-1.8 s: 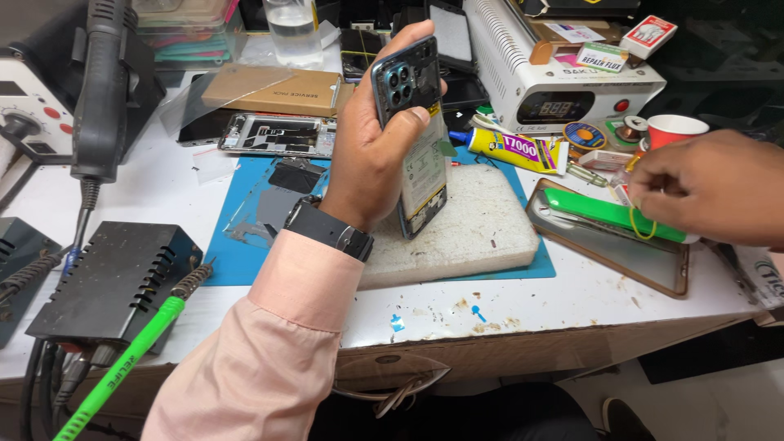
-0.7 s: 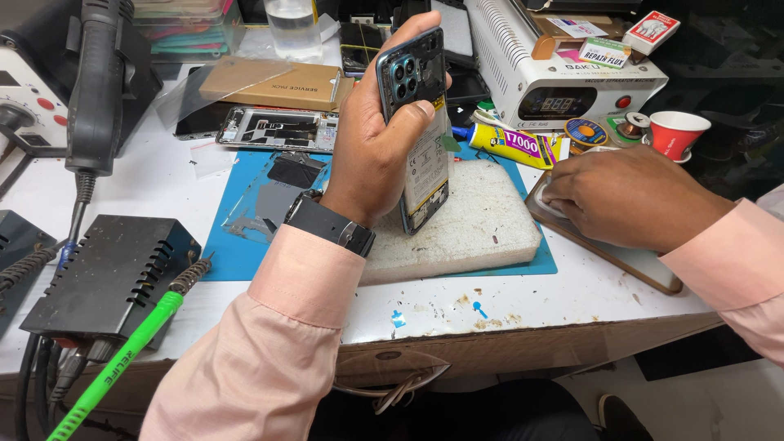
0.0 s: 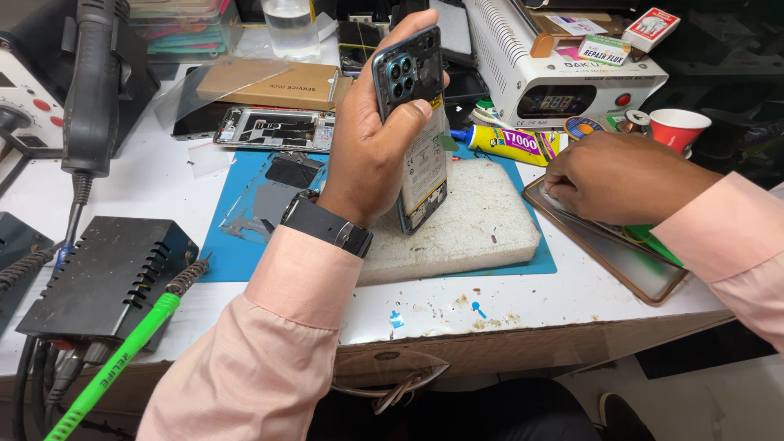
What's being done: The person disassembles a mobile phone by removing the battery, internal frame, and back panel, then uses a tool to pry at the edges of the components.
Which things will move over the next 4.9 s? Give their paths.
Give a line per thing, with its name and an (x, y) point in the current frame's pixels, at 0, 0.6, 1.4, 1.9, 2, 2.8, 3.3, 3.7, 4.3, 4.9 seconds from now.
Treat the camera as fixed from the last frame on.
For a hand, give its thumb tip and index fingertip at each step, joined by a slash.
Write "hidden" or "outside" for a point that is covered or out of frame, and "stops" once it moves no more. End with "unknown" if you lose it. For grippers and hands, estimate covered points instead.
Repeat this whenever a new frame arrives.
black smartphone body with exposed battery: (418, 132) (418, 132) (416, 133) (415, 132) (412, 134) (400, 112) (433, 60) (415, 103) (365, 66) (394, 91)
hollow phone frame with camera cover: (416, 130) (417, 130) (415, 130) (413, 129) (411, 131) (398, 109) hidden hidden hidden hidden
left hand: (417, 113)/(425, 29) (417, 116)/(425, 29) (418, 113)/(426, 27) (417, 110)/(425, 26) (415, 106)/(425, 20) (393, 72)/(394, 39) (352, 44)/(406, 19) (412, 73)/(426, 71) (340, 40)/(347, 31) (378, 51)/(374, 25)
right hand: (560, 193)/(559, 192) (563, 193)/(562, 191) (551, 191)/(572, 199) (567, 171)/(580, 171) (513, 181)/(514, 164) (458, 32)/(432, 35) (468, 57)/(463, 45) (453, 91)/(435, 64) (416, 131)/(392, 54) (428, 113)/(405, 56)

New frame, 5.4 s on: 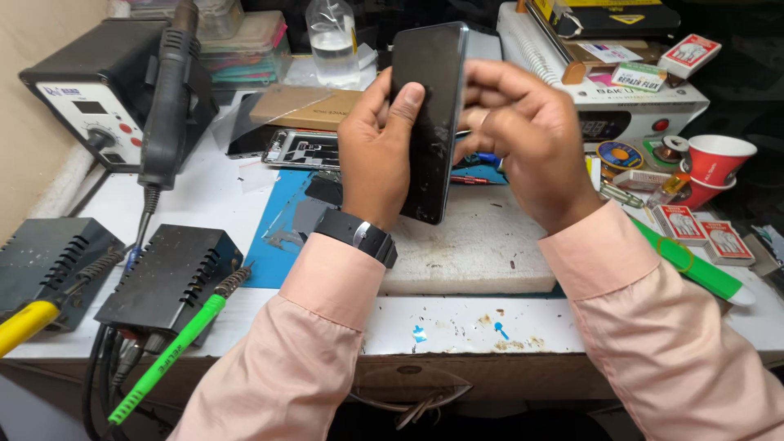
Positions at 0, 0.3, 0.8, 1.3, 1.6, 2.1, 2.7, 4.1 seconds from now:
black smartphone body with exposed battery: (431, 123) (426, 121) (428, 121) (437, 126) (443, 131) (449, 140) (455, 149) (466, 185)
left hand: (420, 92)/(421, 64) (411, 87)/(413, 64) (414, 90)/(416, 67) (427, 92)/(430, 73) (430, 95)/(429, 69) (440, 103)/(443, 74) (454, 109)/(451, 80) (478, 159)/(473, 113)
right hand: (476, 116)/(452, 75) (458, 145)/(439, 79) (459, 140)/(442, 80) (465, 124)/(450, 87) (475, 119)/(456, 88) (493, 106)/(490, 38) (514, 90)/(494, 56) (526, 105)/(493, 84)

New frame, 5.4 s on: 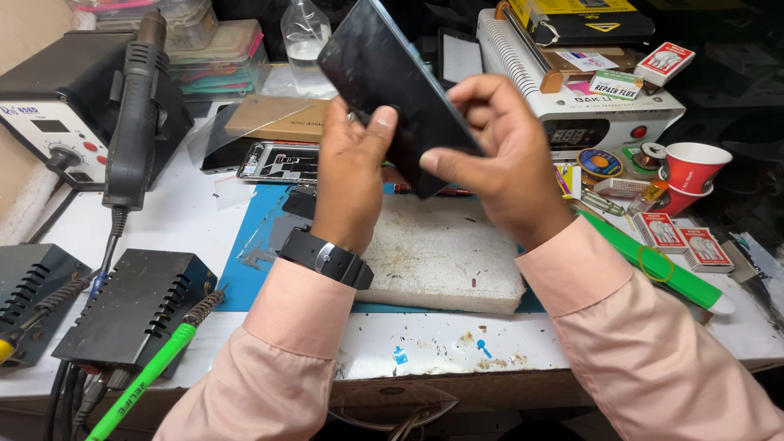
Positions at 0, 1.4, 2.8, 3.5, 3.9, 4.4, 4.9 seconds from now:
black smartphone body with exposed battery: (399, 96) (401, 114) (454, 167) (439, 174) (434, 182) (414, 165) (387, 181)
hollow phone frame with camera cover: hidden hidden hidden hidden (452, 176) (443, 185) (473, 176)
left hand: (393, 111)/(383, 88) (378, 105)/(375, 60) (435, 145)/(442, 107) (470, 180)/(407, 97) (465, 174)/(412, 107) (435, 153)/(404, 105) (400, 133)/(402, 103)
right hand: (433, 156)/(451, 96) (446, 158)/(429, 96) (516, 93)/(498, 80) (478, 118)/(454, 92) (478, 119)/(454, 92) (490, 123)/(465, 101) (507, 109)/(503, 99)

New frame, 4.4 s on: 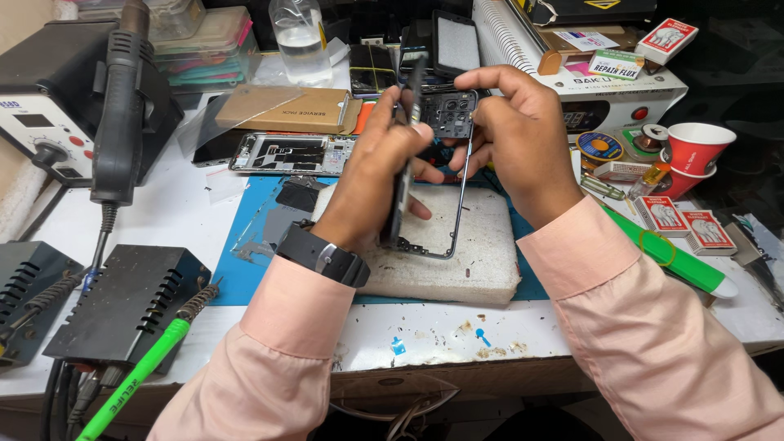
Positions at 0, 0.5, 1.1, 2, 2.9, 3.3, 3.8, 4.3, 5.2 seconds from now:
black smartphone body with exposed battery: (404, 153) (377, 171) (414, 192) (382, 223) stops
hollow phone frame with camera cover: (435, 174) (466, 164) (514, 123) (442, 146) (360, 63) (378, 85) (391, 109) (410, 130) (423, 141)
left hand: (425, 140)/(393, 91) (389, 120)/(391, 89) (410, 217)/(404, 125) (379, 115)/(393, 117) (288, 90)/(299, 95) (311, 96)/(318, 95) (330, 108)/(333, 99) (372, 115)/(370, 88) (385, 119)/(383, 83)
right hand: (482, 108)/(455, 86) (500, 93)/(496, 83) (582, 58)/(573, 47) (491, 85)/(501, 64) (465, 182)/(459, 184) (457, 218)/(465, 211) (448, 211)/(451, 214) (424, 155)/(426, 154) (422, 172)/(426, 173)

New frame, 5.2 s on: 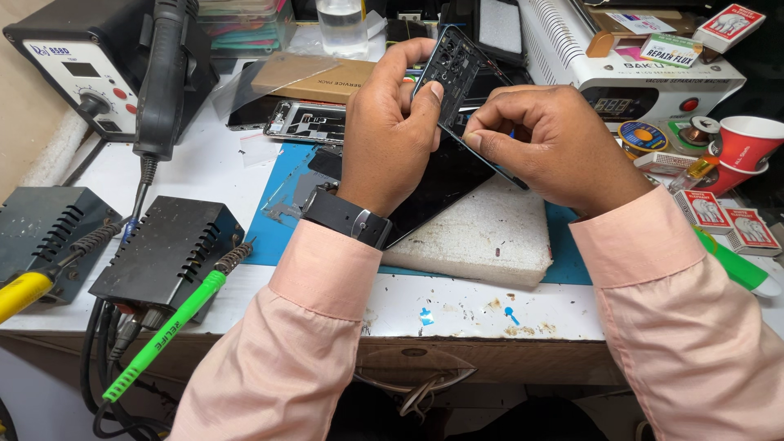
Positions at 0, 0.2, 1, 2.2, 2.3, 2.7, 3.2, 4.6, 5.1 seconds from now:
hollow phone frame with camera cover: (475, 110) (473, 106) (466, 74) (474, 72) (474, 72) (472, 70) (471, 67) (476, 68) (478, 71)
left hand: (438, 84)/(439, 46) (435, 83)/(435, 47) (407, 64)/(397, 25) (419, 66)/(407, 24) (418, 67)/(406, 24) (417, 65)/(405, 22) (416, 66)/(402, 24) (418, 66)/(404, 25) (422, 70)/(410, 26)
right hand: (471, 143)/(474, 144) (473, 140)/(469, 139) (471, 119)/(459, 107) (465, 118)/(468, 105) (465, 117)/(472, 110) (467, 115)/(472, 110) (467, 111)/(479, 110) (474, 112)/(468, 85) (468, 116)/(468, 83)

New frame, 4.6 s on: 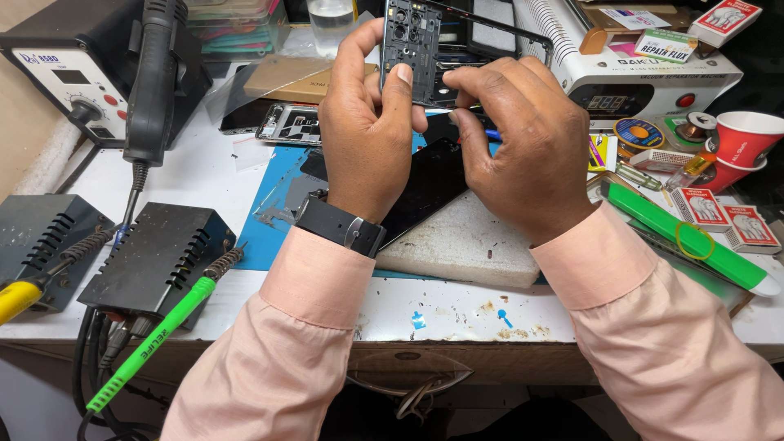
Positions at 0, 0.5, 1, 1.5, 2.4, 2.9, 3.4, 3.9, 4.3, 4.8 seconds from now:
hollow phone frame with camera cover: (463, 69) (465, 72) (468, 68) (474, 77) (477, 78) (474, 75) (472, 76) (466, 65) stops
left hand: (406, 68)/(390, 26) (409, 71)/(396, 27) (412, 68)/(398, 22) (419, 72)/(412, 23) (423, 75)/(415, 26) (418, 72)/(410, 23) (417, 71)/(412, 24) (406, 68)/(398, 26) stops
right hand: (462, 113)/(454, 87) (456, 117)/(455, 84) (462, 111)/(463, 53) (468, 108)/(471, 56) (466, 109)/(469, 54) (465, 110)/(475, 52) (463, 109)/(471, 63) (474, 103)/(484, 46) (472, 106)/(478, 57) (469, 106)/(475, 59)

